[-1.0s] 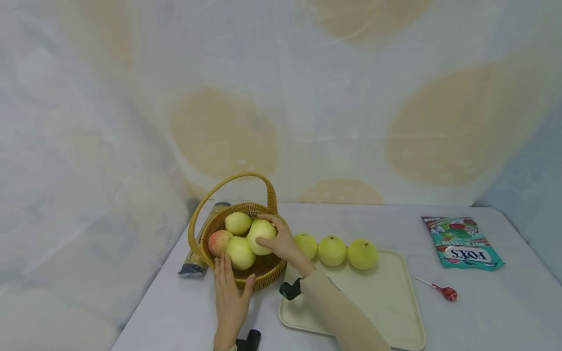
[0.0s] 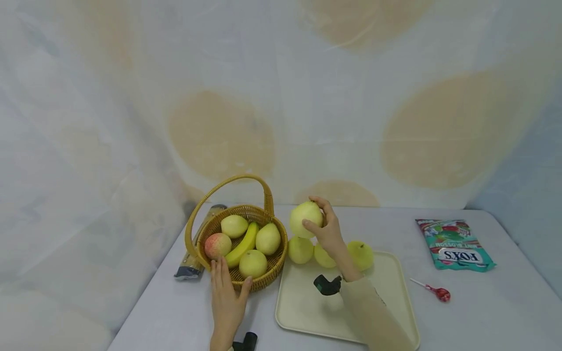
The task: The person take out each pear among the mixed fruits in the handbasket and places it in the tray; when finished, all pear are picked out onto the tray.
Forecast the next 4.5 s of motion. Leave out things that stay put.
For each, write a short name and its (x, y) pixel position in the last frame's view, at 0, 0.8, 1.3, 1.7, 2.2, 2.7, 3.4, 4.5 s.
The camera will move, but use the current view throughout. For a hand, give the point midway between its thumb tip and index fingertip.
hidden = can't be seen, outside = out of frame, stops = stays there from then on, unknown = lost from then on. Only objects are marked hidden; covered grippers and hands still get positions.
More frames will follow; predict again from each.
yellow-green pear: (306, 219) (363, 218) (384, 231) (391, 240) (393, 246) (391, 251) (390, 258) (390, 258)
right hand: (307, 209) (367, 207) (389, 220) (395, 229) (396, 234) (392, 240) (396, 237) (322, 235)

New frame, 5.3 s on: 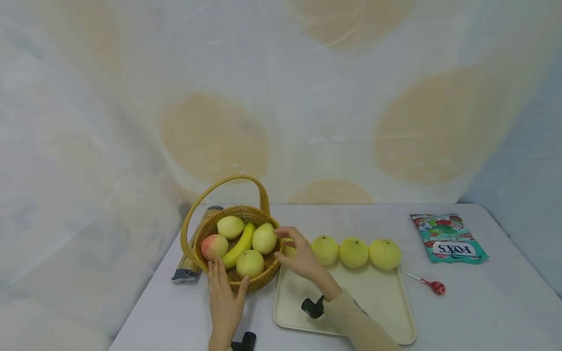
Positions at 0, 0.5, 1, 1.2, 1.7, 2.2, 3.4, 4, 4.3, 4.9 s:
yellow-green pear: (250, 264) (250, 264) (250, 264) (250, 264) (250, 264) (248, 262) (247, 252) (255, 244) (265, 242) (285, 251)
right hand: (276, 243) (262, 245) (251, 251) (246, 253) (243, 253) (240, 259) (244, 248) (256, 239) (266, 236) (287, 246)

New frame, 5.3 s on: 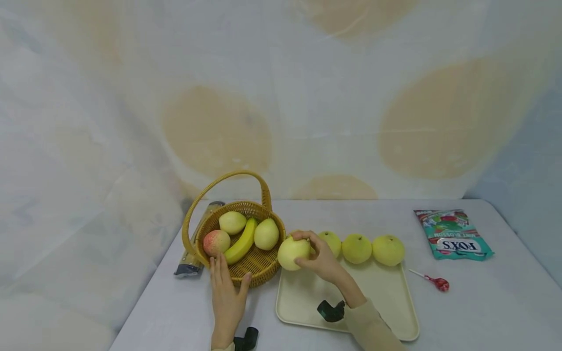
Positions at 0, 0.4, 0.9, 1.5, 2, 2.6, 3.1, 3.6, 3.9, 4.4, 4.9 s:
yellow-green pear: (293, 253) (296, 262) (299, 266) (295, 267) stops
right hand: (295, 250) (296, 258) (296, 263) (297, 261) (298, 251) (287, 234) (272, 228) (266, 221) (264, 218) (259, 221) (254, 231)

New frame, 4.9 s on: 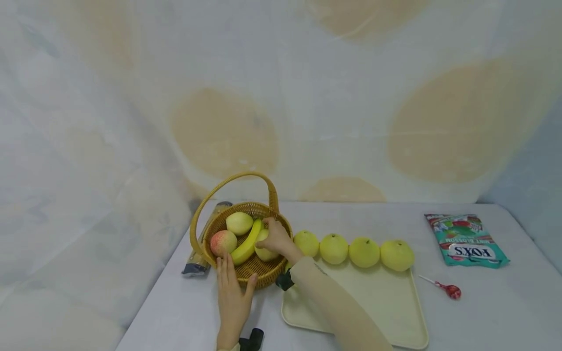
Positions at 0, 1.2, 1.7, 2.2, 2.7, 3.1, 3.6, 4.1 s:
yellow-green pear: (267, 245) (282, 224) (299, 224) (314, 226) (318, 231) (324, 235) (330, 250) (330, 261)
right hand: (261, 232) (282, 213) (302, 214) (317, 216) (322, 220) (327, 225) (332, 241) (331, 253)

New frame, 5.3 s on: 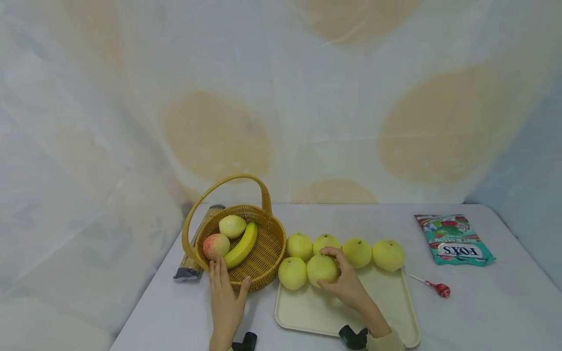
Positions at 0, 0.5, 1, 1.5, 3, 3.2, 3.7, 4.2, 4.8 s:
right hand: (320, 269) (320, 274) (317, 269) (319, 268) (314, 257) (308, 250) (295, 232) (282, 227) (270, 221)

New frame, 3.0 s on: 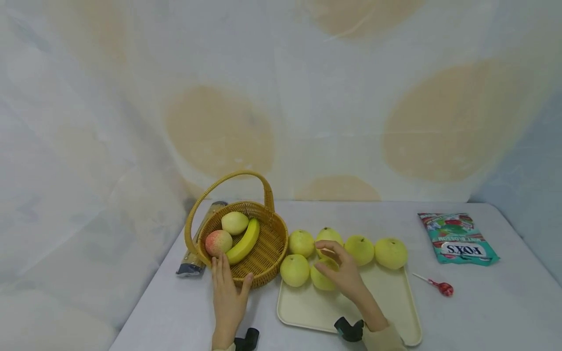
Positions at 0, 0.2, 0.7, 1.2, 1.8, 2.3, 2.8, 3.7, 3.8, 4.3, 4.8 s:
right hand: (316, 255) (311, 247) (298, 230) (285, 224) (273, 218) (266, 211) (261, 209) (253, 206) (252, 206) (246, 209) (245, 208)

